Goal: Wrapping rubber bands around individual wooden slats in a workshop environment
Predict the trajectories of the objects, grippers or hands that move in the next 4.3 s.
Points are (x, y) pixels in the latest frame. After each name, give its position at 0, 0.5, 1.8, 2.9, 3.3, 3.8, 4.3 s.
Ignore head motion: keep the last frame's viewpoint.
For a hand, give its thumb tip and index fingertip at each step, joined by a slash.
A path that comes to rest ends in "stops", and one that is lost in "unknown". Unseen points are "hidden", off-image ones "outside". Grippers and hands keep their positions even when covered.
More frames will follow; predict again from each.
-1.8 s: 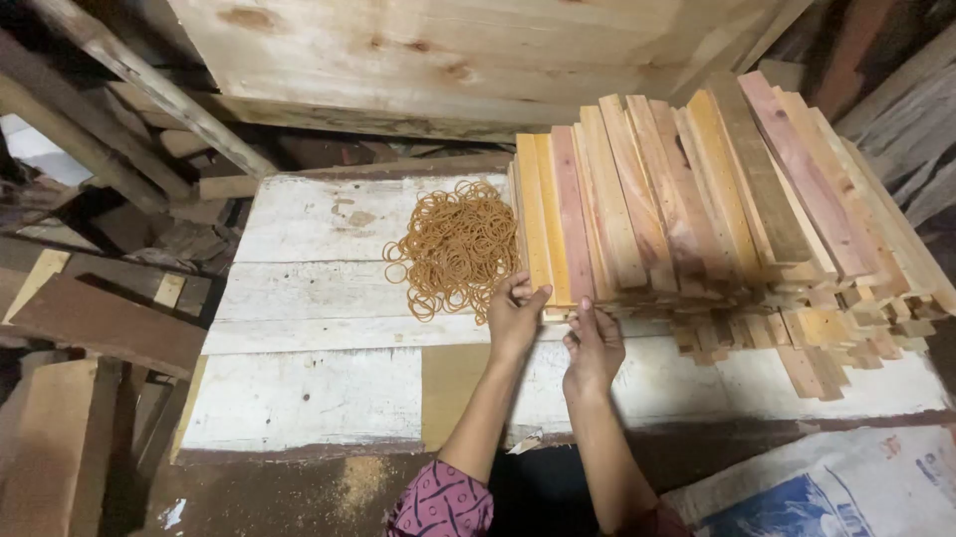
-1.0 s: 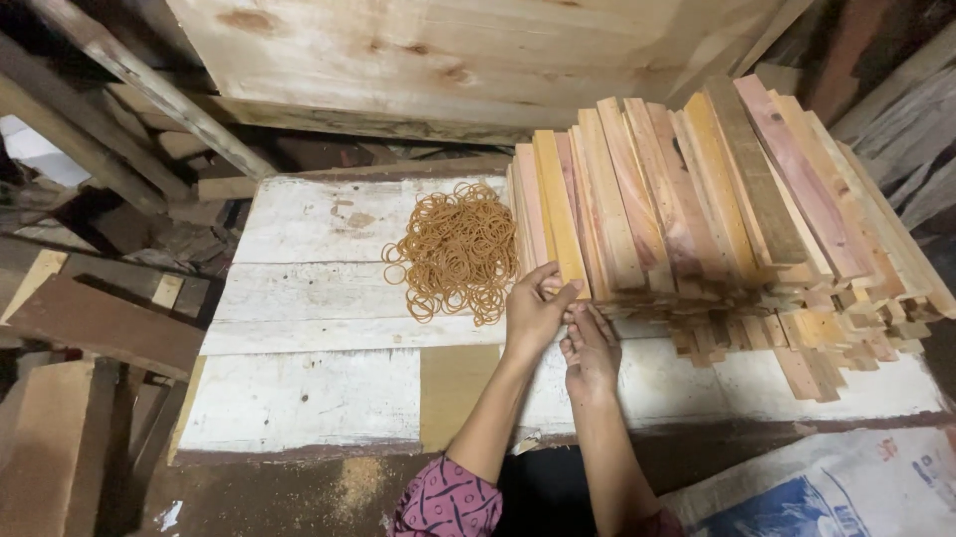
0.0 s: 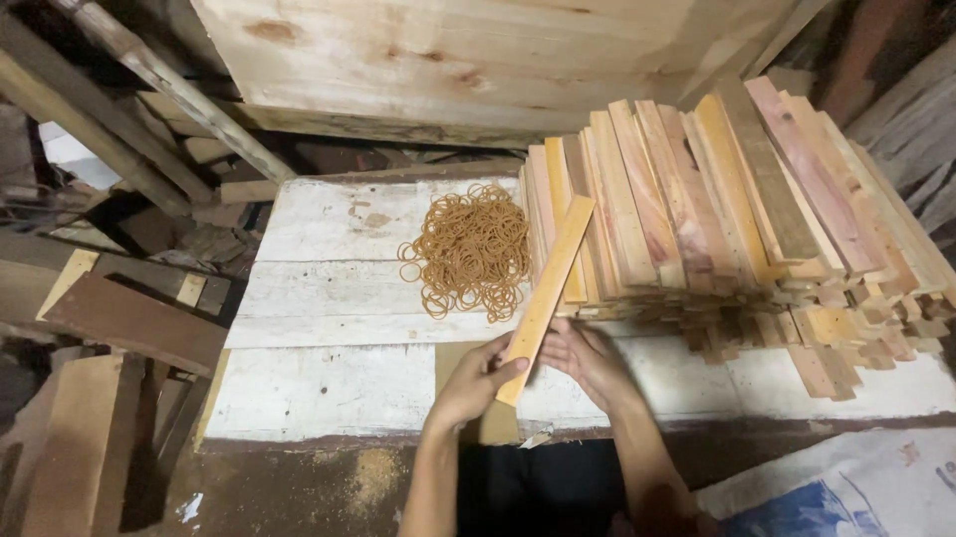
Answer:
yellow and pink wooden slat bundle: (545, 298) (441, 372) (402, 362) (397, 361) (400, 365) (432, 372) (430, 355)
tan rubber band: hidden hidden hidden (495, 317) (524, 344) (517, 366) (507, 359)
left hand: (529, 363)/(523, 333) (451, 407)/(437, 352) (481, 359)/(469, 336) (479, 357)/(469, 334) (481, 365)/(472, 338) (522, 384)/(515, 348) (508, 349)/(505, 322)
right hand: (563, 312)/(535, 319) (495, 360)/(500, 343) (500, 339)/(507, 327) (497, 321)/(504, 315) (542, 355)/(546, 348) (506, 368)/(515, 348) (531, 450)/(507, 458)

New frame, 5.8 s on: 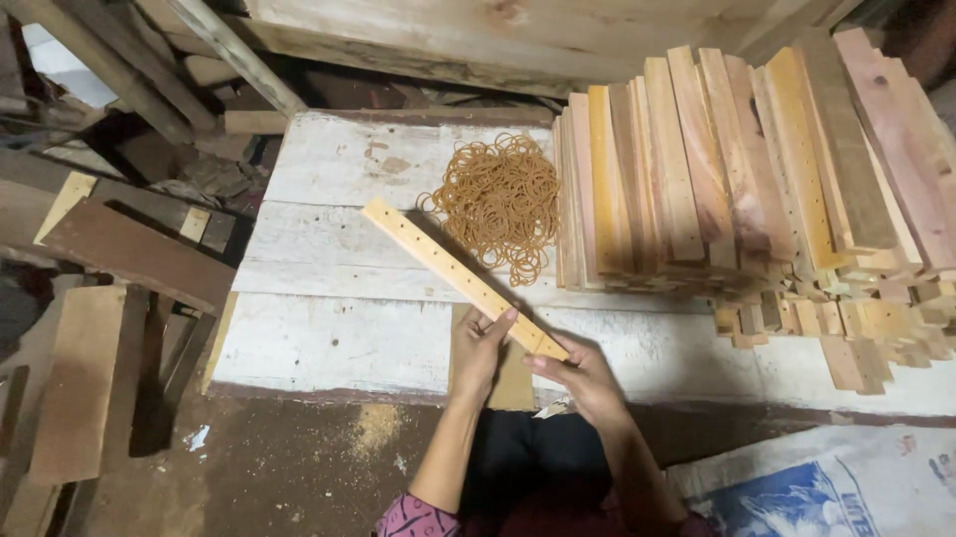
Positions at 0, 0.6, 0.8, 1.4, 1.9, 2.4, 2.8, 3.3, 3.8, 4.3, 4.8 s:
yellow and pink wooden slat bundle: (465, 280) (499, 268) (540, 290) (475, 333) (473, 334) (472, 339) (459, 342) (459, 339) (465, 341) (468, 341) (475, 329)
tan rubber band: (538, 345) (512, 359) (481, 354) (392, 339) stops
tan rubber band: hidden hidden hidden hidden hidden hidden hidden (476, 251) (517, 280) (567, 320) (552, 350)
left hand: (519, 312)/(509, 299) (520, 317)/(501, 290) (510, 329)/(509, 298) (523, 349)/(528, 319) (518, 350)/(518, 324) (549, 353)/(546, 324) (545, 350)/(537, 335) (545, 350)/(539, 331) (548, 353)/(545, 329) (551, 355)/(548, 326) (565, 336)/(562, 302)
right hand: (532, 358)/(532, 324) (525, 337)/(514, 334) (564, 300)/(568, 273) (553, 330)/(551, 326) (585, 325)/(583, 314) (567, 332)/(585, 314) (470, 265)/(463, 266) (475, 255)/(480, 244) (516, 276)/(514, 264) (562, 324)/(568, 302) (546, 368)/(543, 385)

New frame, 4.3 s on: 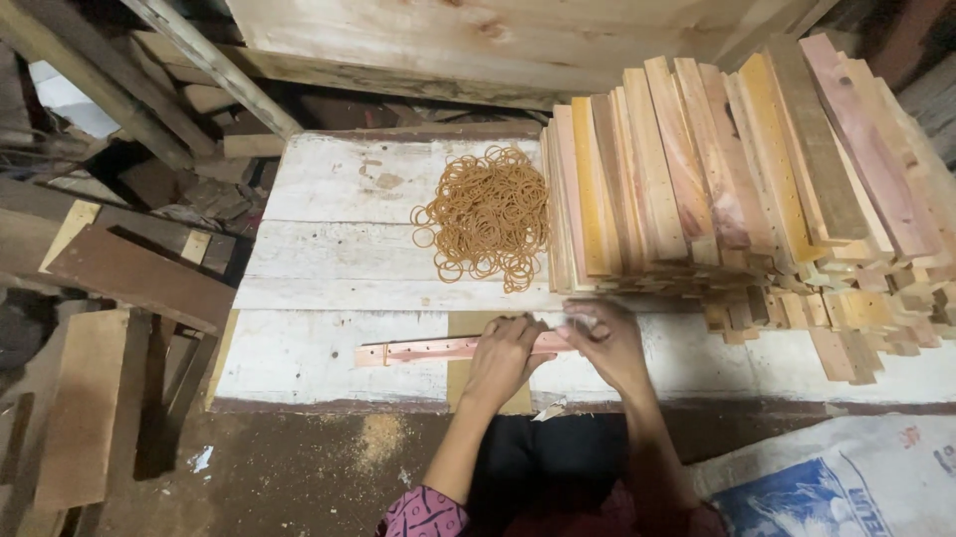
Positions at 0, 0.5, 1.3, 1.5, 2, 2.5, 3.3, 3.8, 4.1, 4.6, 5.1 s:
yellow and pink wooden slat bundle: (466, 348) (472, 335) (478, 354) (471, 328) (502, 266) (525, 276) (537, 332) (512, 360) (512, 353) (412, 284) (313, 206)
tan rubber band: (385, 354) (387, 353) (393, 354) (379, 314) (472, 186) (509, 189) (546, 237) (532, 255) (528, 250) (402, 196) hidden
tan rubber band: (562, 322) (549, 353) (569, 351) (567, 345) (537, 351) (546, 370) (532, 425) (504, 460) (511, 456) (436, 368) hidden
left hand: (549, 358)/(544, 330) (560, 338)/(555, 305) (562, 373)/(556, 341) (564, 360)/(553, 313) (531, 318)/(519, 303) (538, 333)/(525, 312) (540, 386)/(529, 359) (518, 418)/(519, 398) (519, 414)/(520, 407) (434, 337)/(427, 320) (301, 235)/(304, 223)
right hand: (557, 326)/(562, 305) (544, 371)/(542, 388) (579, 345)/(572, 333) (584, 341)/(574, 327) (535, 346)/(538, 319) (545, 371)/(538, 361) (554, 320)/(573, 277) (535, 283)/(533, 263) (543, 282)/(549, 253) (426, 329)/(433, 288) (305, 235)/(318, 218)

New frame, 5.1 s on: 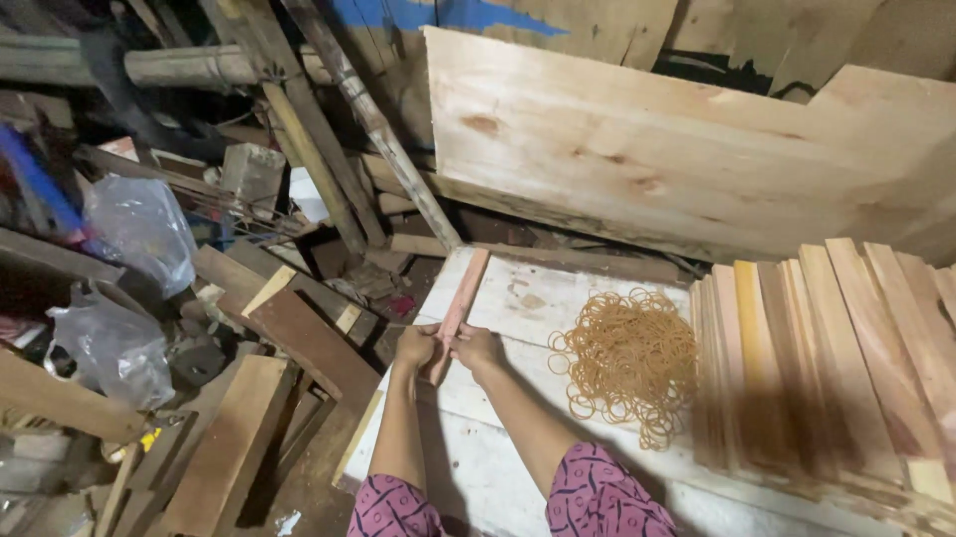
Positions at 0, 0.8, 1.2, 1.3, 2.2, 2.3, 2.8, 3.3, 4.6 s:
yellow and pink wooden slat bundle: (457, 313) (451, 291) (435, 311) stops
yellow and pale pink wooden slat bundle: (745, 361) (745, 361) (745, 361) (745, 361) (749, 369) (748, 370) (735, 433) (595, 486) (566, 517)
left hand: (438, 335)/(442, 324) (438, 320)/(432, 305) (683, 442)/(689, 429) (719, 455)/(722, 432) (743, 438)/(721, 419) (738, 437)/(718, 419) (727, 520)/(723, 501) (511, 499)/(524, 470) outside/(662, 514)
right hand: (443, 337)/(456, 323) (449, 329)/(455, 315) (694, 489)/(696, 482) (759, 498)/(765, 494) (759, 500)/(790, 475) (761, 499)/(798, 474) (736, 505)/(723, 477) (652, 476)/(644, 467) (698, 527)/(701, 514)

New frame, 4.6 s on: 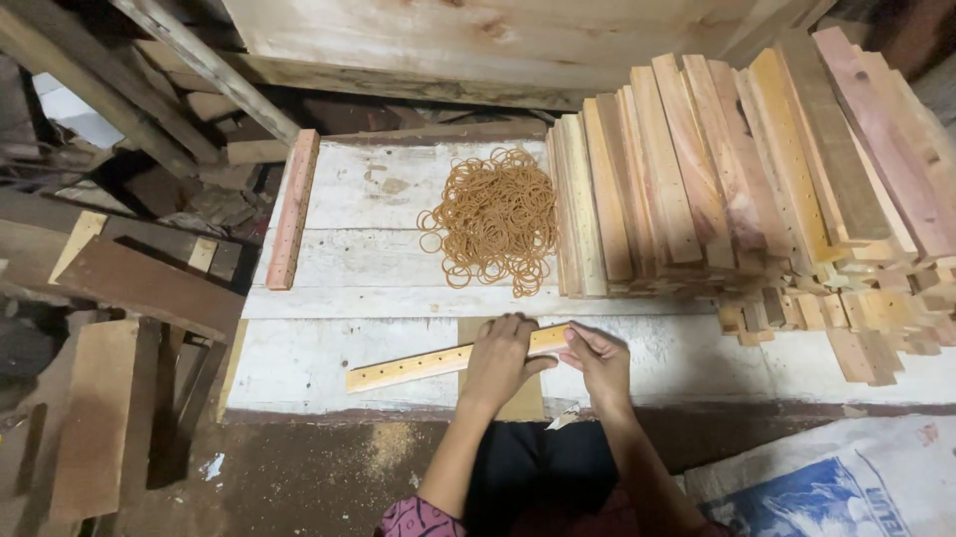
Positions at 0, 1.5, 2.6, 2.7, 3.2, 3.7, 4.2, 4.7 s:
yellow and pale pink wooden slat bundle: (460, 358) (459, 360) (467, 359) (470, 362) (475, 353) (505, 272) (520, 271) (528, 302)
tan rubber band: hidden (576, 325) (577, 339) (569, 344) (578, 360) (552, 365) (548, 373) (486, 367)
left hand: (548, 365)/(536, 330) (549, 362)/(535, 337) (561, 359)/(556, 329) (561, 366)/(557, 335) (569, 372)/(534, 350) (547, 334)/(527, 314) (549, 336)/(529, 320) (473, 352)/(471, 336)
right hand: (567, 331)/(570, 322) (581, 324)/(584, 320) (583, 338)/(580, 324) (572, 337)/(571, 327) (585, 351)/(578, 343) (543, 358)/(548, 339) (530, 395)/(536, 388) (543, 295)/(540, 279)

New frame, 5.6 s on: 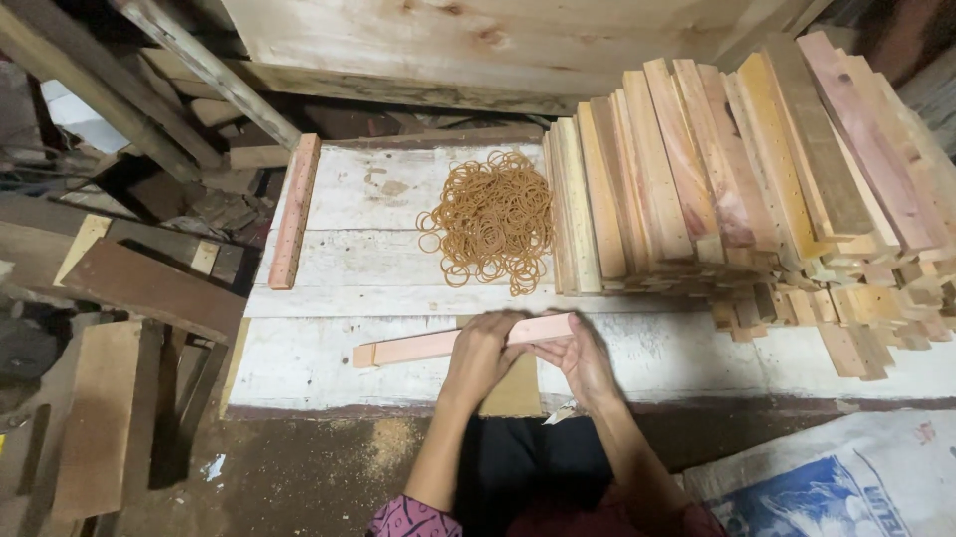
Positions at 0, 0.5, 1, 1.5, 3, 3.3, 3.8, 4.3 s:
yellow and pale pink wooden slat bundle: (466, 342) (464, 345) (452, 343) (457, 340) (472, 352) (480, 320) (512, 263) (512, 251)
tan rubber band: (373, 354) (373, 358) (374, 355) (373, 356) (370, 354) (386, 280) (477, 177) (481, 160)
tan rubber band: hidden hidden hidden (524, 272) (572, 348) (559, 351) (541, 338) (540, 337)
left hand: (533, 349)/(530, 321) (530, 353)/(523, 327) (529, 345)/(517, 320) (527, 343)/(518, 315) (548, 367)/(557, 338) (540, 364)/(541, 315) (535, 330)/(528, 310) (538, 334)/(523, 304)
right hand: (575, 315)/(545, 311) (565, 317)/(576, 318) (486, 275)/(482, 276) (527, 262)/(532, 258) (567, 337)/(565, 326) (569, 348)/(567, 327) (534, 381)/(549, 315) (533, 371)/(553, 329)

